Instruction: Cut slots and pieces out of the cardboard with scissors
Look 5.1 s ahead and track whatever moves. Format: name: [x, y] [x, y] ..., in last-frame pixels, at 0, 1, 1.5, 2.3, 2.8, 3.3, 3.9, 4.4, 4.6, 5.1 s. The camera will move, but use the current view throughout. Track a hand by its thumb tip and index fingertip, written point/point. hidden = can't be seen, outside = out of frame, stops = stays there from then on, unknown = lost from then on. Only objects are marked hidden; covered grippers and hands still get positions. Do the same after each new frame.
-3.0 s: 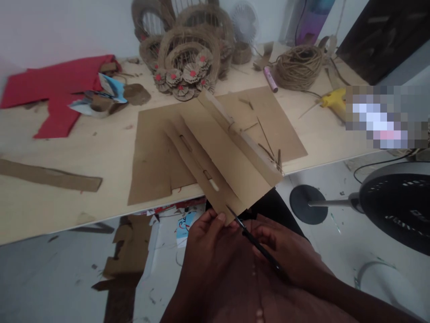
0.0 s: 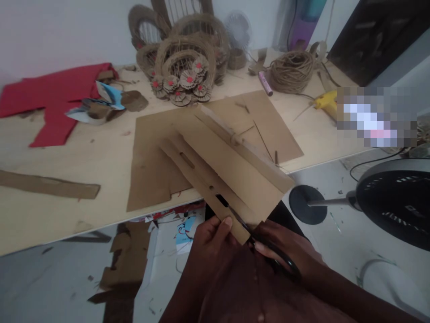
slotted brown cardboard piece: [228, 173] [221, 176] [224, 177] [223, 177] [223, 178] [224, 179] [223, 177] [223, 187] [224, 193] [217, 193]
black-handled scissors: [257, 238] [251, 241] [250, 245] [252, 245] [250, 245] [249, 243] [257, 261] [264, 260] [268, 259] [259, 240]
left hand: [236, 218]/[236, 234] [230, 220]/[230, 237] [230, 222]/[236, 227] [228, 224]/[234, 231] [229, 226]/[235, 223] [227, 227]/[234, 223] [209, 203]/[210, 209] [212, 211]/[204, 207] [212, 216]/[198, 205] [198, 212]/[194, 209]
right hand: [256, 246]/[247, 234] [247, 250]/[247, 253] [248, 252]/[248, 256] [250, 252]/[248, 258] [252, 259]/[251, 260] [251, 254]/[250, 260] [253, 260]/[252, 260] unknown

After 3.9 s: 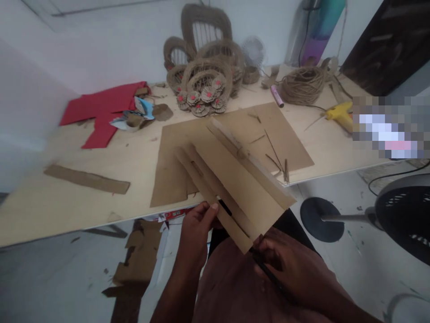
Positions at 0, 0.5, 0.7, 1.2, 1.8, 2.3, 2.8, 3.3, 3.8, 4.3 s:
slotted brown cardboard piece: [234, 182] [233, 191] [234, 197] [228, 197] [221, 185] [215, 180] [215, 176] [226, 178] [235, 180] [238, 184]
black-handled scissors: [263, 267] [271, 265] [274, 264] [266, 246] [258, 256] [252, 251] [247, 249] [249, 252] stops
left hand: [220, 205]/[220, 211] [222, 213]/[215, 209] [222, 218]/[210, 207] [210, 212]/[206, 209] [215, 217]/[211, 217] [217, 220]/[214, 221] [219, 222]/[217, 219] [220, 220]/[216, 221] [221, 220]/[219, 222] [221, 221]/[217, 225]

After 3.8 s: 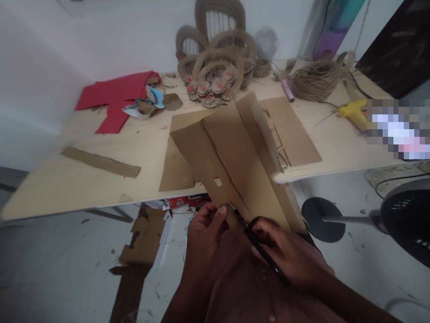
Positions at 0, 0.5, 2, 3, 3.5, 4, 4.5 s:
slotted brown cardboard piece: [242, 170] [244, 174] [243, 181] [239, 186] stops
left hand: [227, 207]/[225, 209] [227, 208]/[223, 212] [215, 187]/[215, 199] [208, 188]/[210, 202] [210, 188]/[211, 202] [211, 191]/[212, 203] [210, 195]/[211, 209]
right hand: [255, 247]/[252, 244] [251, 247]/[253, 245] [251, 252]/[256, 254] [259, 267]/[259, 259] [255, 259]/[255, 253] [252, 253]/[254, 256] [251, 252]/[253, 253]

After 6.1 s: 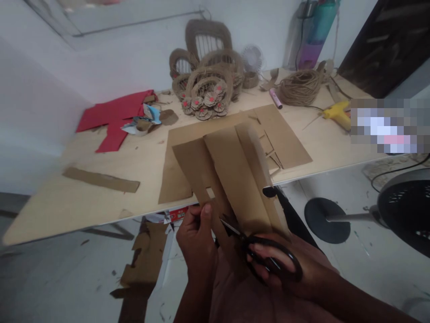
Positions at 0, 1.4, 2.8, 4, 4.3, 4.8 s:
slotted brown cardboard piece: [236, 191] [227, 187] [223, 184] stops
left hand: [208, 205]/[209, 215] [203, 208]/[204, 214] [198, 198]/[205, 215] [198, 195]/[206, 211] [195, 195]/[206, 206] [195, 196]/[208, 207]

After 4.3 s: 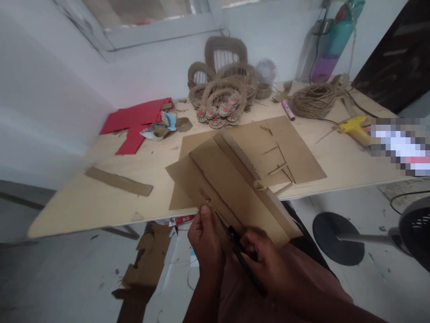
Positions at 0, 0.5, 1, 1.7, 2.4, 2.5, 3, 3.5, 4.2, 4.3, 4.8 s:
slotted brown cardboard piece: [234, 196] [233, 195] [233, 193] [237, 199] [241, 215] [241, 212] [241, 215] [235, 199] [240, 194] [244, 195] [245, 195]
black-handled scissors: [238, 247] [241, 251] [240, 248] [243, 248] [301, 210] [292, 220] [280, 222] [250, 226] [228, 219] [229, 218] [228, 215]
left hand: [207, 206]/[216, 217] [208, 207]/[218, 218] [210, 211]/[222, 223] [212, 210]/[220, 218] [208, 197]/[209, 203] [213, 201]/[211, 206] [195, 173]/[190, 174] [198, 173]/[193, 179] [203, 184]/[200, 192] [206, 185]/[203, 193] [205, 169]/[204, 186]
right hand: [235, 255]/[244, 256] [238, 263]/[240, 259] [235, 256]/[241, 254] [237, 254]/[246, 254] [293, 215]/[299, 209] [285, 223]/[290, 219] [277, 227]/[278, 223] [244, 238]/[246, 242] [218, 225]/[228, 223] [219, 223]/[228, 222] [220, 219]/[228, 221]

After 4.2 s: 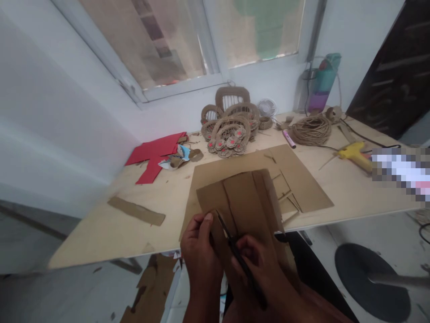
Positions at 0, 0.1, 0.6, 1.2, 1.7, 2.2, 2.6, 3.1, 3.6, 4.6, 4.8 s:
left hand: [213, 215]/[210, 223] [216, 216]/[213, 224] [215, 200]/[214, 217] [211, 203]/[213, 218] [209, 205]/[213, 217] [207, 206]/[212, 215] [208, 206]/[212, 215] [209, 206]/[213, 216] [204, 210]/[209, 225] [203, 212]/[209, 226] [202, 211]/[209, 222]
right hand: [227, 258]/[237, 257] [228, 256]/[237, 254] [228, 251]/[237, 254] [229, 253]/[236, 258] [233, 264]/[234, 256] [234, 263]/[235, 258] [233, 265]/[235, 261] [235, 266]/[235, 261] [234, 265]/[234, 260] [231, 265]/[233, 262] [230, 266]/[234, 263]

